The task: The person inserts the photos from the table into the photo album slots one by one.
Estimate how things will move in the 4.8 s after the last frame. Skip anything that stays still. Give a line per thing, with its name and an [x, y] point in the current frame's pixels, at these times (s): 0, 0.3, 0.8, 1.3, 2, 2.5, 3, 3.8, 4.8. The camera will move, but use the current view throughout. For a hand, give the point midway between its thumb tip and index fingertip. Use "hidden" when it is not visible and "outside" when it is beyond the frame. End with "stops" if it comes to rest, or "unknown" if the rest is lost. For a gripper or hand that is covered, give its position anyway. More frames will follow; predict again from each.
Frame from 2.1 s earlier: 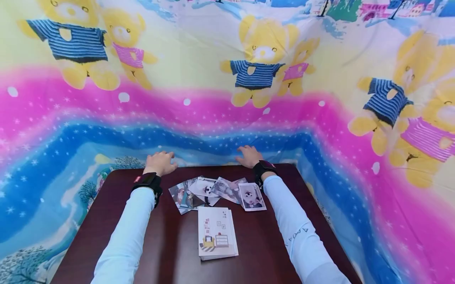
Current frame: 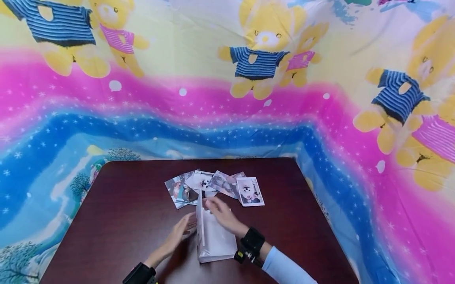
white photo album: [215, 231] [200, 231] stops
white puppy photo: [203, 181] [203, 181] [203, 181] [203, 181] [203, 181] [202, 181] [203, 181] [206, 180] [194, 203]
left hand: [191, 215] [176, 213] [165, 222] [176, 219] [189, 190] [191, 191] [193, 190] [194, 187] [188, 216]
right hand: [204, 203] [188, 237] [212, 239] [214, 239] [214, 237] [215, 238] [215, 238] [215, 237] [211, 197]

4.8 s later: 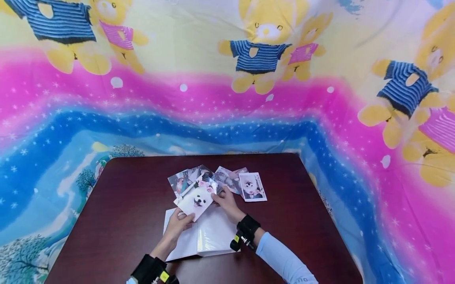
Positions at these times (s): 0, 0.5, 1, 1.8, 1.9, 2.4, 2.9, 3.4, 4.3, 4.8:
white puppy photo: [196, 200] [207, 205] [214, 182] [212, 183] [213, 184] [216, 189] [213, 194] [213, 219] hidden hidden
left hand: [190, 212] [197, 209] [208, 211] [215, 219] [215, 219] [214, 220] [219, 228] [217, 244] [189, 199] [174, 211]
right hand: [214, 193] [220, 193] [226, 183] [221, 185] [222, 185] [227, 189] [220, 182] [217, 196] [197, 214] [199, 232]

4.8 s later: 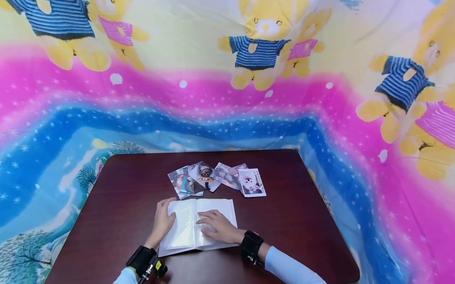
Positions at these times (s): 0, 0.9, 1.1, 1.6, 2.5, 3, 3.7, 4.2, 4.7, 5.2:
tabby cat photo: [205, 176] [205, 176] [205, 176] [212, 167] [199, 176] [202, 175] [223, 202] [226, 209] [222, 192] [216, 178]
left hand: [174, 207] [190, 183] [191, 176] [191, 172] [179, 177] [178, 182] [198, 199] [206, 211] [200, 205] [214, 217]
right hand: [199, 227] [222, 221] [223, 221] [223, 221] [218, 208] [214, 186] [230, 186] [225, 191] [225, 196] [223, 183]

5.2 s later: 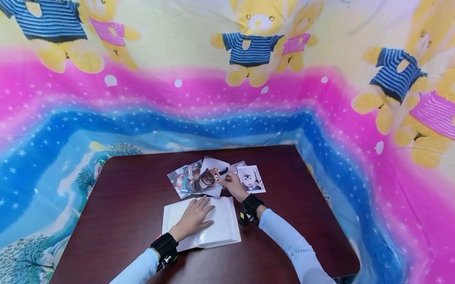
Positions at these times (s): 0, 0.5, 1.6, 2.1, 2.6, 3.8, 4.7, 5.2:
tabby cat photo: [211, 177] [210, 176] [213, 181] [212, 181] [212, 182] [211, 192] [210, 199] [210, 203]
right hand: [222, 181] [219, 181] [223, 183] [220, 182] [221, 183] [216, 177] [214, 182] [214, 187]

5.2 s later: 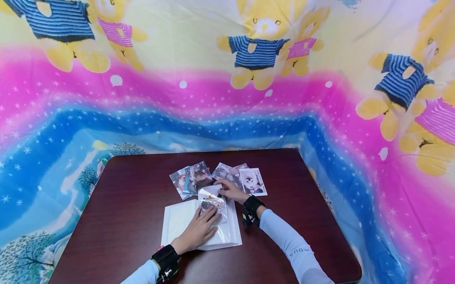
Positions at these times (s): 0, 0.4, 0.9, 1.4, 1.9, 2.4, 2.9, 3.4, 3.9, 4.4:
tabby cat photo: [212, 205] [212, 208] [213, 216] [214, 218] [212, 218] hidden hidden hidden hidden hidden
left hand: [219, 222] [219, 221] [219, 221] [219, 221] [215, 210] [190, 188] [174, 200] [179, 208] [189, 193] [193, 191]
right hand: [216, 188] [215, 193] [216, 198] [216, 201] [216, 192] [195, 201] [213, 205] [220, 212] stops

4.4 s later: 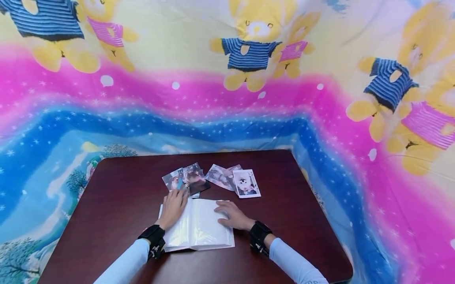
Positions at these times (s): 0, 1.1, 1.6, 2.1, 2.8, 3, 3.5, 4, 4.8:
dark portrait photo: [196, 178] [196, 178] [196, 178] [194, 179] [190, 179] [195, 182] [198, 192] [199, 201] [205, 198]
right hand: [216, 216] [217, 218] [217, 219] [216, 218] [214, 201] [213, 191] [209, 199] [210, 199] [215, 190]

